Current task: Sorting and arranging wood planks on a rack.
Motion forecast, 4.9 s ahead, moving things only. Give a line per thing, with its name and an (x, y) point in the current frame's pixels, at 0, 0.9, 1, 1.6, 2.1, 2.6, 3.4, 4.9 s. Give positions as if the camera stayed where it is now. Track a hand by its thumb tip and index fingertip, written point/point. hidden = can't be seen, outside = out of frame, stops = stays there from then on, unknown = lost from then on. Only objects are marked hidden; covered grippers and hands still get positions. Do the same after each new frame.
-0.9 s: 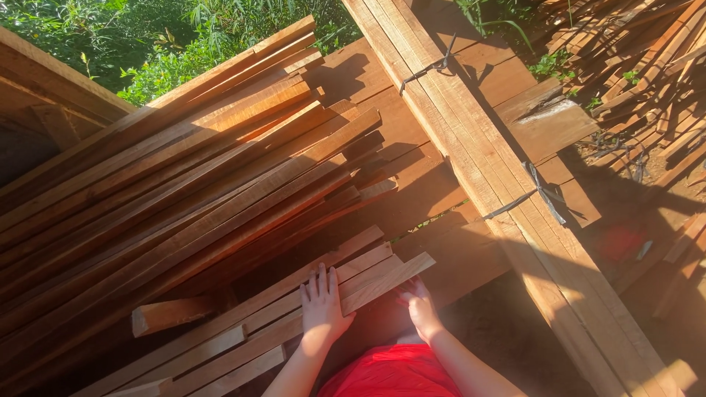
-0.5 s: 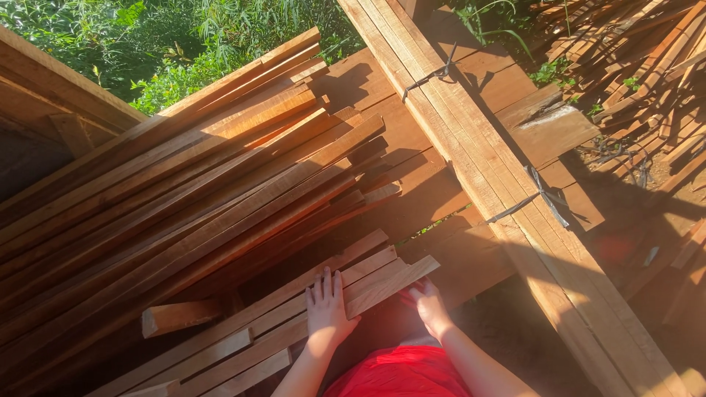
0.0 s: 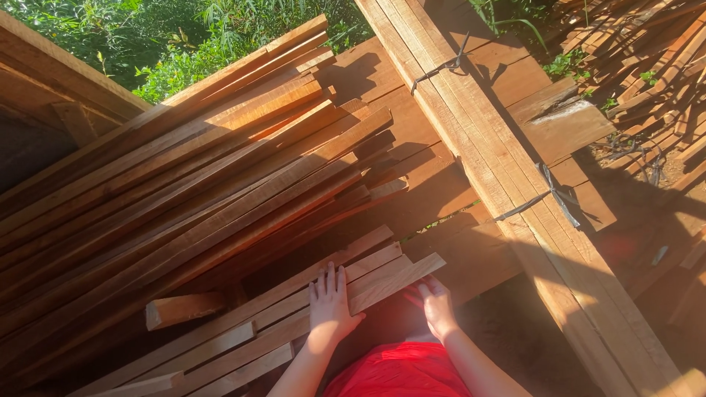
long pale wooden plank: (274, 339) (279, 334) (277, 335) (263, 342) (259, 347) (260, 347) (261, 347) (220, 357)
left hand: (362, 316)/(339, 266) (359, 317)/(340, 269) (359, 317)/(340, 268) (360, 317)/(340, 269) (360, 319)/(339, 269) (358, 319)/(340, 268) (359, 317)/(342, 267) (331, 302)/(304, 275)
right hand: (419, 283)/(414, 271) (458, 236)/(444, 238) (434, 229)/(422, 241) (409, 241)/(400, 251) (405, 247)/(402, 252) (411, 239)/(400, 254) (407, 276)/(406, 280) (366, 281)/(370, 248)

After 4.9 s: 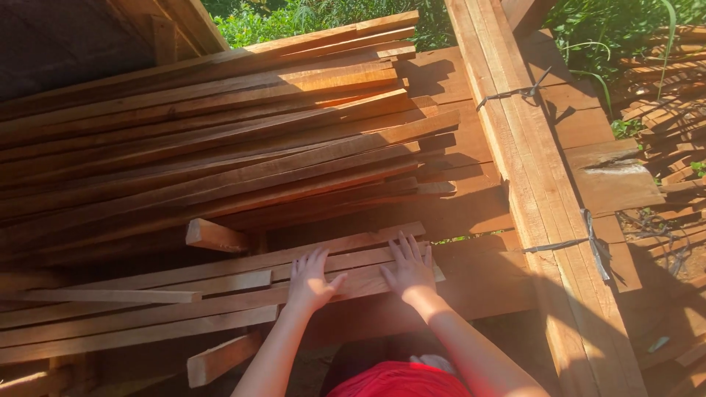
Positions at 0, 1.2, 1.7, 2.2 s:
long pale wooden plank: (215, 307) (184, 308) stops
thin wooden strip: (88, 296) (88, 296) (88, 296) (80, 281)
left hand: (345, 276)/(324, 246) (189, 329)/(159, 305) (159, 331)/(151, 300) (40, 301)/(41, 295)
right hand: (382, 267)/(393, 237) (251, 293)/(257, 267) (253, 284)/(264, 263) (88, 300)/(100, 274)

